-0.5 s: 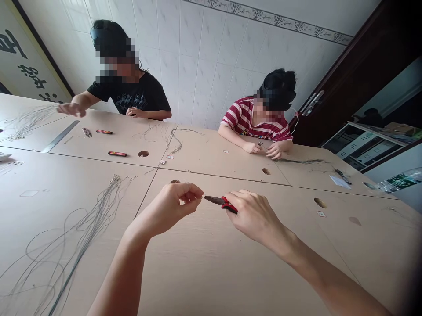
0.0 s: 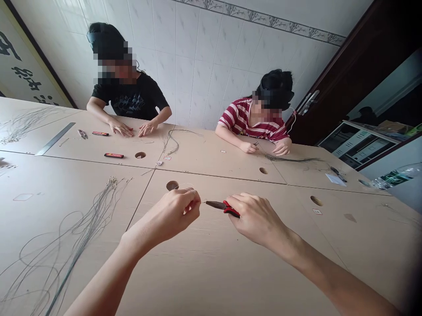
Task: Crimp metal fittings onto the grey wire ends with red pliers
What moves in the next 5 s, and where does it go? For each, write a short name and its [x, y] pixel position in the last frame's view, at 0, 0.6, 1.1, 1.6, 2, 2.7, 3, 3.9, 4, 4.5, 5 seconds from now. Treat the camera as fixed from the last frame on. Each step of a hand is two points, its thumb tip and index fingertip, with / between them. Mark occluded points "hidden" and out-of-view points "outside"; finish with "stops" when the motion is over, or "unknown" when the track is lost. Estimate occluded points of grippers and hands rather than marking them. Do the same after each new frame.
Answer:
red-handled pliers: [226, 207] [227, 214] [227, 213] [228, 214] [245, 204] [217, 206] [218, 209] [219, 212] [220, 212] [220, 213] [218, 215]
thin grey wire: [202, 203] [204, 210] [204, 210] [205, 210] [175, 188] [196, 210] [201, 217] [204, 212] stops
left hand: [195, 204]/[196, 212] [195, 210]/[188, 223] [193, 209]/[187, 220] [194, 208]/[188, 220] [178, 196]/[170, 209] [187, 207]/[176, 220] [193, 212]/[182, 225] [197, 214]/[198, 219] [197, 214]/[198, 219] [199, 214]/[203, 215] [199, 216]/[201, 221]
right hand: [233, 209]/[232, 215] [236, 216]/[235, 222] [237, 217]/[240, 221] [240, 218]/[242, 221] [248, 212]/[253, 216] [206, 212]/[205, 216] [204, 217]/[212, 227] [212, 218]/[216, 223] [210, 217]/[216, 223] [213, 218]/[217, 223] [213, 220]/[214, 224]

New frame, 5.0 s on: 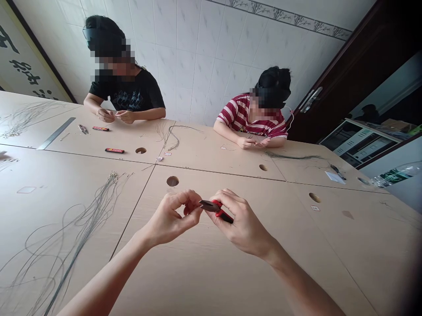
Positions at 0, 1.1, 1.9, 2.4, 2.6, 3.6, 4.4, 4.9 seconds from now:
red-handled pliers: [216, 208] [219, 207] [220, 209] [222, 207] [226, 204] [225, 212] stops
right hand: [212, 213]/[213, 216] [212, 212]/[214, 215] [218, 212]/[215, 214] [217, 209]/[215, 213] [224, 205]/[222, 207] [227, 215]/[231, 222] [228, 214]/[234, 221] [232, 215]/[238, 222]

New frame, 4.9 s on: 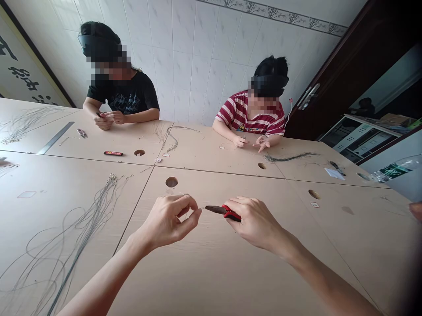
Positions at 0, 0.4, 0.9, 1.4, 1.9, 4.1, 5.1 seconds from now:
red-handled pliers: [226, 211] [224, 218] [224, 217] [217, 212] [221, 214] hidden [254, 170]
thin grey wire: [203, 208] [203, 219] [202, 220] [197, 213] [187, 234] hidden [266, 226]
left hand: [196, 210]/[192, 218] [196, 218]/[178, 230] [193, 219]/[178, 231] [190, 218]/[194, 209] [194, 216]/[190, 225] unknown
right hand: [230, 214]/[236, 221] [231, 219]/[230, 223] [230, 215]/[228, 220] [223, 215]/[221, 218] [208, 220]/[205, 214] unknown

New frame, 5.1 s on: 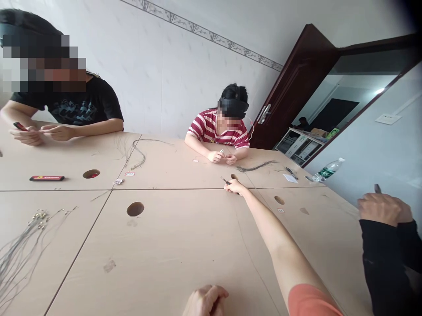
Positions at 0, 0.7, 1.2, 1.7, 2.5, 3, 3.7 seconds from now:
red-handled pliers: [228, 183] [233, 177] [156, 187] [120, 206] [92, 225] [83, 232] [95, 223]
right hand: [222, 186]/[223, 186] [224, 178]/[226, 177] [148, 191]/[150, 190] [106, 213]/[108, 213] [72, 220]/[75, 222] [57, 224]/[63, 226] [74, 217]/[78, 219]

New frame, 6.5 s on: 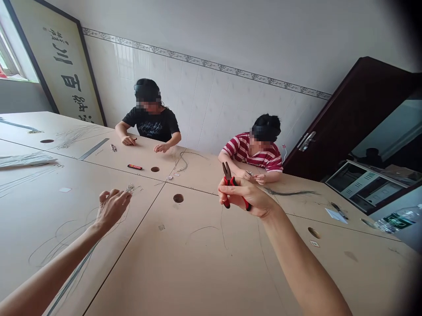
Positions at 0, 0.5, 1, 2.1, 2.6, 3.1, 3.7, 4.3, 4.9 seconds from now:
red-handled pliers: [230, 184] [218, 188] [218, 189] [207, 197] [204, 199] stops
thin grey wire: [222, 233] [210, 231] [204, 224] [190, 225] [188, 225] stops
left hand: [130, 196]/[131, 201] [191, 192]/[193, 194] [200, 196]/[200, 202] [190, 199]/[190, 206] [188, 198]/[190, 204] [183, 197]/[189, 198] [187, 201]/[188, 206] stops
right hand: [220, 188]/[224, 193] [210, 193]/[213, 198] [210, 190]/[212, 198] [196, 196]/[199, 203] [193, 198]/[194, 204] stops

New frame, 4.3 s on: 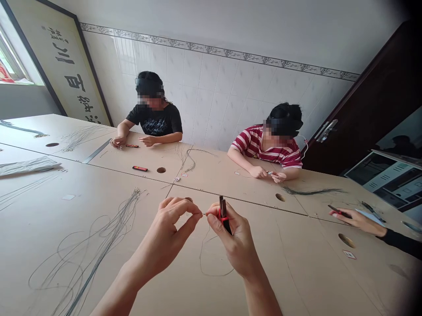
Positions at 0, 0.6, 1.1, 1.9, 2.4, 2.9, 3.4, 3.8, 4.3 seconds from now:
red-handled pliers: [224, 217] [222, 217] [222, 218] [225, 221] [218, 221] [221, 226] [221, 226] [220, 226] [231, 220]
thin grey wire: [200, 249] [199, 249] [199, 247] [196, 249] [194, 251] [192, 255] [192, 255] [191, 254] [195, 254]
left hand: [197, 214]/[198, 222] [198, 215]/[199, 223] [198, 216]/[199, 223] [197, 217]/[199, 225] [196, 222]/[198, 231] [197, 228]/[200, 237] [201, 231]/[203, 240] [201, 230]/[202, 240] [200, 220]/[201, 228]
right hand: [210, 215]/[210, 222] [207, 217]/[209, 224] [207, 217]/[210, 225] [210, 221]/[216, 233] [204, 227]/[209, 237] [207, 233]/[215, 240] [208, 234]/[214, 239] [207, 233]/[215, 240] [215, 222]/[220, 233]

